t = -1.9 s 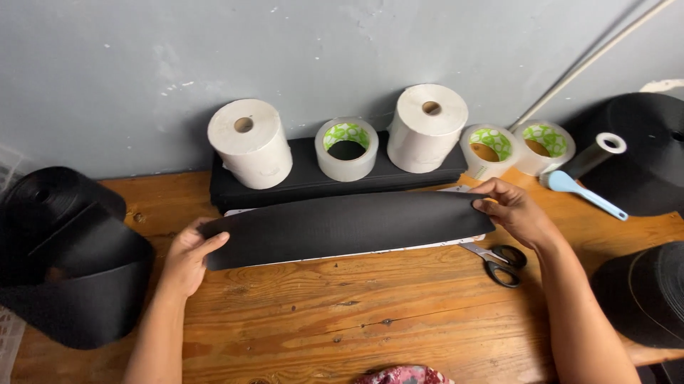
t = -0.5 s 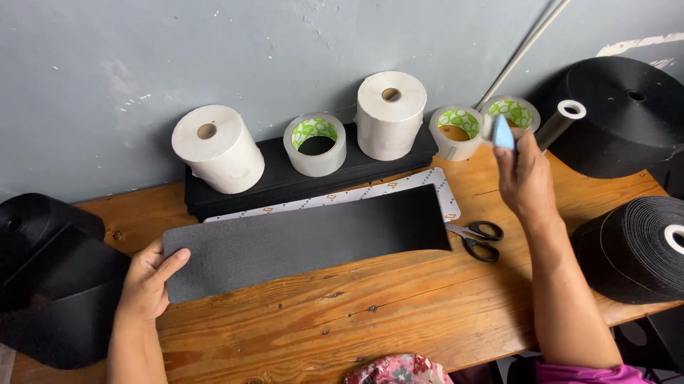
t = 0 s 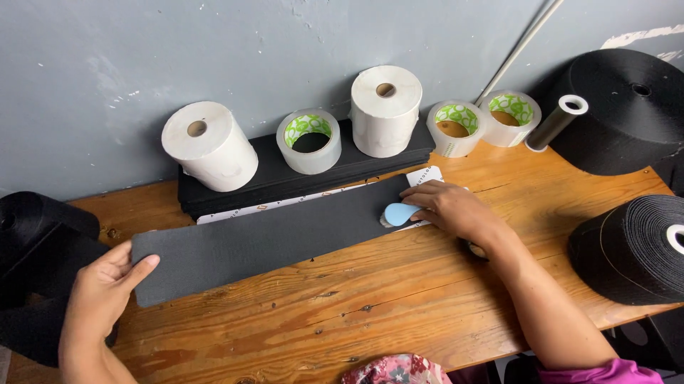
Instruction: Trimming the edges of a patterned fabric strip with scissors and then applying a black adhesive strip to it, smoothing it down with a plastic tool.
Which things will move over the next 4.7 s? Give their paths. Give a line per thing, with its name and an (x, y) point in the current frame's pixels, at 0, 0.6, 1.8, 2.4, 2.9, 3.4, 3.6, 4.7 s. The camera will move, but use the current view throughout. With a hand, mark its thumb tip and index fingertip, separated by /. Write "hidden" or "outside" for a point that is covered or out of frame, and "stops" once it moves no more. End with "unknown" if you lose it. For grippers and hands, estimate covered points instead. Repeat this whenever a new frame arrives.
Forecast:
black fabric strip: (280, 239) (301, 230) (299, 237) (300, 238) (299, 240) (295, 242) (300, 239) (303, 235)
light blue plastic brush: (417, 211) (410, 204) (402, 197) (419, 183) (420, 211) (435, 201) (450, 183) (425, 182)
left hand: (153, 260)/(153, 239) (368, 253)/(369, 216) (358, 247)/(376, 233) (359, 248)/(372, 232) (360, 247)/(372, 232) (359, 247)/(372, 232) (359, 247)/(372, 232) (355, 256)/(383, 235)
right hand: (411, 215)/(402, 200) (401, 212)/(395, 197) (398, 201)/(388, 198) (411, 190)/(403, 182) (412, 218)/(405, 212) (429, 210)/(424, 204) (434, 195)/(429, 185) (416, 188)/(410, 177)

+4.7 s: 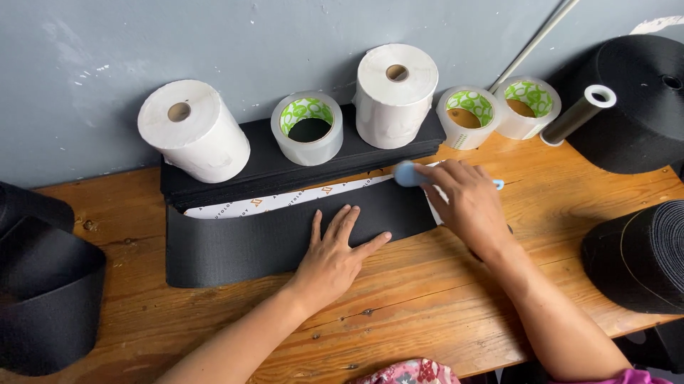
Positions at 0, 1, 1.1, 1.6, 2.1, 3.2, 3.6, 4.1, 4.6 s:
light blue plastic brush: (435, 178) (406, 189) (425, 179) (432, 180) (439, 183) (455, 188) (427, 187) (449, 170) (421, 180)
left hand: (355, 255)/(387, 234) (354, 258)/(382, 241) (354, 258)/(380, 240) (356, 257)/(384, 239) (359, 255)/(384, 238) (352, 246)/(375, 227) (353, 247)/(376, 229) (360, 248)/(376, 229) (361, 252)/(379, 234)
right hand: (425, 184)/(420, 172) (395, 196)/(387, 188) (413, 187)/(404, 177) (420, 186)/(412, 176) (426, 188)/(422, 183) (443, 196)/(441, 188) (417, 195)/(411, 185) (437, 175)/(430, 167) (410, 188)/(398, 178)

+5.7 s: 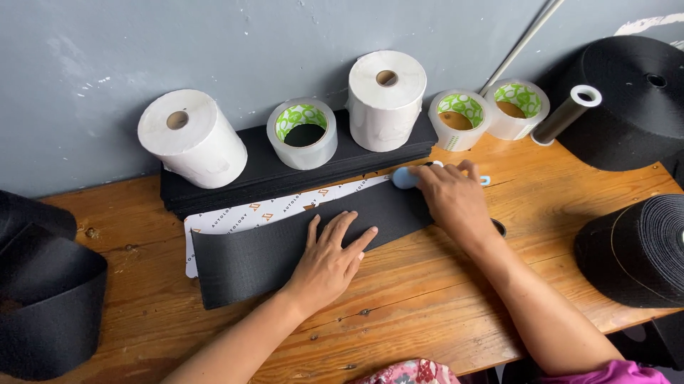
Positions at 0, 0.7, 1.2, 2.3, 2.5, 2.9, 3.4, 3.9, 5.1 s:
black fabric strip: (318, 237) (319, 231) (328, 232) (317, 234) (325, 231) (323, 228) (328, 228) (347, 223) (354, 219)
light blue plastic brush: (430, 179) (440, 181) (447, 166) (404, 205) (459, 179) (391, 200) (385, 204) (380, 205) (401, 186)
left hand: (355, 254)/(372, 232) (356, 249)/(366, 224) (357, 253)/(369, 228) (362, 254)/(363, 223) (359, 252)/(365, 220) (354, 253)/(359, 220) (355, 248)/(353, 218) (354, 252)/(359, 221) (319, 260)/(320, 219)
right hand: (421, 182)/(415, 174) (431, 192)/(429, 178) (434, 174)/(431, 160) (392, 213)/(391, 211) (446, 187)/(442, 178) (383, 212)/(371, 205) (379, 214)/(364, 202) (370, 211)/(366, 200) (390, 188)/(386, 175)

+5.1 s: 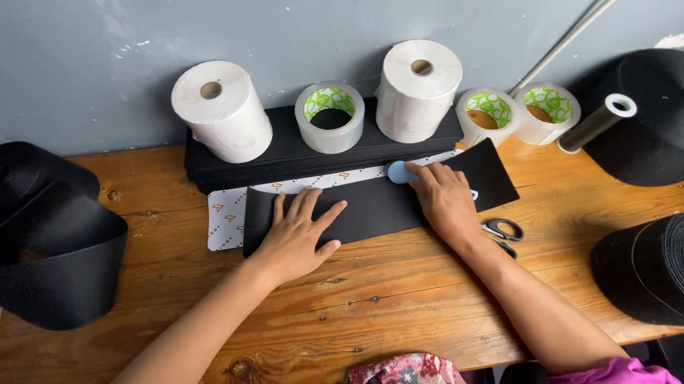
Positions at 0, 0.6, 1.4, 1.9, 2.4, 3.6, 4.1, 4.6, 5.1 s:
black fabric strip: (374, 208) (354, 211) (377, 197) (382, 199) (392, 194) (394, 210) (403, 220) (409, 225) (427, 230)
light blue plastic brush: (424, 180) (377, 188) (345, 224) (348, 227) (342, 196) (328, 193) (313, 200) (296, 230) (319, 191)
left hand: (336, 244)/(340, 205) (328, 241)/(322, 205) (307, 243)/(300, 198) (296, 249)/(289, 198) (293, 249)/(287, 193) (270, 209)/(268, 183) (279, 209)/(289, 190) (254, 192)/(290, 185) (259, 202)/(320, 202)
right hand: (412, 181)/(410, 168) (365, 195)/(359, 183) (331, 234)/(326, 225) (338, 238)/(332, 228) (331, 203)/(324, 192) (319, 200)/(312, 186) (305, 211)/(297, 193) (286, 242)/(278, 231) (312, 201)/(306, 183)

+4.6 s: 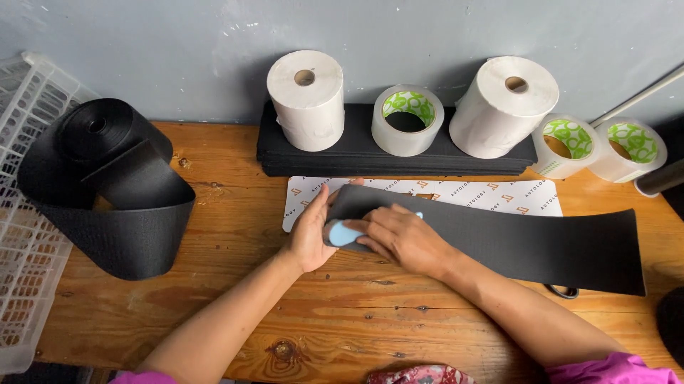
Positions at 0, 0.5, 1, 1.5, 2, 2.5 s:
black fabric strip: (479, 241) (499, 250) (524, 243) (502, 243) (468, 200) (465, 196)
light blue plastic brush: (366, 227) (389, 193) (399, 183) (400, 183) (394, 192) (396, 193)
left hand: (327, 184)/(359, 182) (330, 193)/(384, 204) (373, 240)/(362, 186) (382, 270)/(370, 244) (334, 195)/(344, 189) (331, 186)/(345, 190)
right hand: (354, 237)/(349, 225) (380, 202)/(379, 182) (389, 186)/(390, 167) (392, 185)/(391, 169) (384, 197)/(384, 181) (384, 198)/(385, 182)

